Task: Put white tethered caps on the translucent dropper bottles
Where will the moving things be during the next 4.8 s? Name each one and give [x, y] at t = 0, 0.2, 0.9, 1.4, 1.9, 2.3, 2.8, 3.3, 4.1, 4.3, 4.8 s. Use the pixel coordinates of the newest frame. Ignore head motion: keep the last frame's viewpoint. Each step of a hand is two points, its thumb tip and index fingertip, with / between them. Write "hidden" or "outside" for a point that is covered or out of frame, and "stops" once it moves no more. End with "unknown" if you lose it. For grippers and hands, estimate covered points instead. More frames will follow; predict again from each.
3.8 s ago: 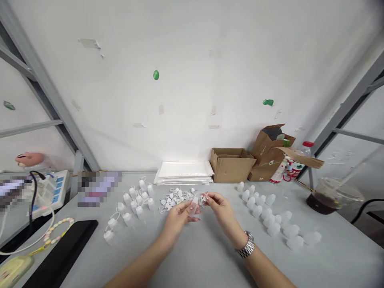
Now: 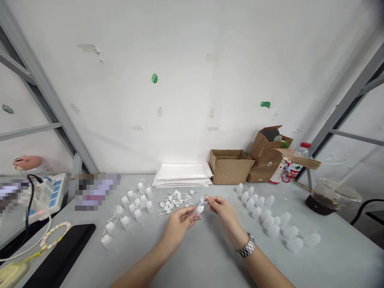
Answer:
translucent dropper bottle: [197, 212] [198, 213] [197, 213] [197, 214] [197, 214] [198, 213] [196, 211] [197, 213] [198, 215] [187, 226] [96, 216]
white tethered cap: [200, 209] [201, 209] [200, 210] [200, 211] [200, 212] [202, 211] [199, 208] [200, 210] [201, 211] [188, 222] [97, 212]
left hand: [200, 213]/[198, 208] [200, 215]/[198, 209] [197, 216]/[197, 209] [197, 216]/[197, 209] [198, 218]/[198, 211] [201, 216]/[200, 210] [199, 213]/[196, 207] [201, 214]/[198, 210] [203, 215]/[202, 210] [188, 230]/[188, 221] [101, 216]/[97, 212]
right hand: [207, 197]/[206, 203] [206, 197]/[207, 205] [204, 199]/[206, 205] [204, 199]/[206, 207] [204, 201]/[206, 210] [204, 199]/[205, 207] [205, 197]/[208, 208] [206, 199]/[209, 210] [204, 202]/[203, 212] [209, 200]/[203, 200] [198, 209]/[197, 203]

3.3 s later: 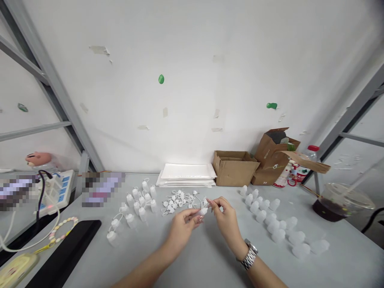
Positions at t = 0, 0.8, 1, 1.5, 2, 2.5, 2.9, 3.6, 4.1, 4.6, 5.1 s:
translucent dropper bottle: [201, 214] [202, 215] [191, 226] [101, 213] [120, 209] stops
white tethered cap: [204, 210] [204, 212] [192, 223] [101, 209] [120, 205] stops
translucent dropper bottle: hidden hidden hidden hidden hidden hidden hidden [264, 214] [218, 220] [206, 210] [205, 211]
thin white cap tether: hidden hidden hidden hidden hidden hidden hidden hidden hidden [180, 197] [193, 204]
left hand: [205, 215]/[201, 211] [207, 216]/[205, 211] [192, 230]/[192, 222] [106, 213]/[103, 208] [124, 213]/[122, 205] [93, 217]/[94, 205] [191, 214]/[186, 203] [187, 206]/[188, 203] [180, 205]/[182, 207] [178, 196]/[179, 199] [189, 201]/[187, 204]
right hand: [210, 200]/[212, 211] [208, 203]/[206, 213] [213, 201]/[207, 201] [202, 210]/[200, 204] [201, 211]/[199, 203] [198, 222]/[197, 228] [235, 226]/[229, 226] [264, 214]/[261, 216] [220, 216]/[219, 217] [204, 214]/[204, 214] [202, 216]/[199, 211]

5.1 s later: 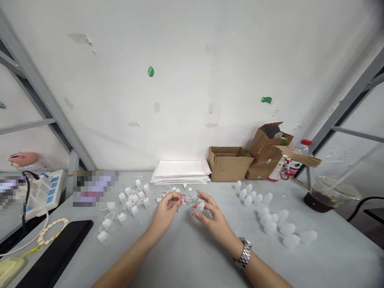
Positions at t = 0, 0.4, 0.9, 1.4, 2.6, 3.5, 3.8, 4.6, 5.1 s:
translucent dropper bottle: [199, 208] [199, 207] [205, 204] [201, 209] [189, 217] [192, 215] [194, 215] [191, 213] [195, 213]
thin white cap tether: [186, 202] [186, 214] [187, 220] [187, 225] stops
left hand: [182, 198]/[181, 201] [186, 201]/[184, 204] [187, 207]/[185, 210] [184, 203]/[182, 207] [180, 196]/[179, 191] [187, 200]/[187, 197] [193, 208]/[191, 197] [190, 204]/[195, 197] [192, 207]/[198, 199]
right hand: [195, 213]/[192, 208] [195, 210]/[191, 206] [201, 205]/[196, 201] [196, 209]/[192, 204] [186, 223]/[189, 230] [187, 221]/[188, 224] [190, 219]/[190, 223] [190, 215]/[189, 217] [194, 216]/[197, 218]

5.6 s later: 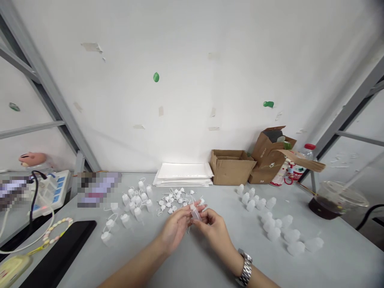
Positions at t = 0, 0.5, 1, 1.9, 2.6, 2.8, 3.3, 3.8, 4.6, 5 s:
white tethered cap: [202, 202] [202, 202] [202, 202] [202, 202] [202, 201] [202, 202] [210, 200] [211, 199] [201, 211] [201, 212]
translucent dropper bottle: [196, 214] [196, 213] [195, 214] [195, 211] [182, 208] [183, 206] [185, 205] [190, 208] [194, 214] [193, 213]
left hand: [191, 211]/[200, 202] [189, 209]/[200, 204] [190, 209]/[198, 207] [188, 200]/[201, 201] [183, 196]/[184, 196] [188, 201]/[185, 197] [191, 205]/[188, 200] [197, 211]/[193, 203] [194, 220]/[194, 201] [193, 220]/[196, 201]
right hand: [192, 219]/[197, 222] [195, 218]/[197, 222] [196, 218]/[198, 223] [198, 216]/[196, 220] [208, 203]/[199, 197] [205, 204]/[199, 202] [213, 202]/[206, 198] [211, 200]/[209, 197] [201, 211]/[200, 210] [201, 211]/[204, 221]

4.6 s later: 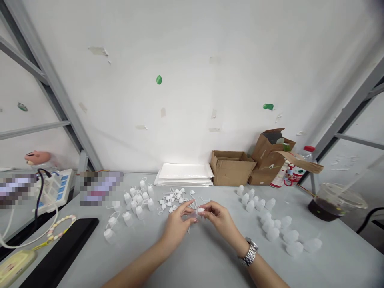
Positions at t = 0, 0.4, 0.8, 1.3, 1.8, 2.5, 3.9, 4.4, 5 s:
left hand: [194, 219]/[194, 200] [193, 219]/[196, 201] [193, 220]/[195, 200] [188, 218]/[194, 198] [190, 216]/[198, 200] [191, 214]/[195, 202] [198, 219]/[199, 211] stops
right hand: [202, 210]/[200, 210] [201, 211]/[204, 220] [201, 212]/[203, 223] [202, 212]/[201, 217] [200, 207]/[204, 224] [206, 201]/[208, 216] [208, 202]/[206, 205] stops

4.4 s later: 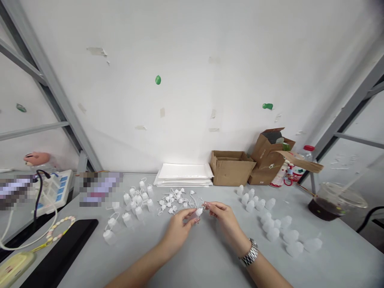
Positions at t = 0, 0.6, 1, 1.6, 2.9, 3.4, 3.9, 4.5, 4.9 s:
white tethered cap: [199, 211] [200, 212] [199, 212] [199, 214] [158, 187] stops
translucent dropper bottle: [196, 214] [197, 215] [196, 215] [196, 217] [157, 193] stops
translucent dropper bottle: [295, 249] [295, 249] [295, 249] [295, 249] [295, 249] [295, 249] [295, 249] [295, 249] [268, 235]
left hand: [197, 219]/[198, 210] [196, 219]/[198, 210] [197, 220]/[198, 211] [196, 222]/[200, 215] [112, 280]/[125, 262] [133, 273]/[144, 259] [180, 208]/[179, 201] [188, 205]/[187, 204] [187, 212]/[189, 217]
right hand: [207, 204]/[204, 205] [207, 204]/[203, 205] [206, 204]/[204, 210] [204, 207]/[202, 215] [158, 186]/[156, 185] [167, 187]/[164, 177] [244, 258]/[238, 241] [290, 245]/[298, 248] [260, 235]/[264, 233]

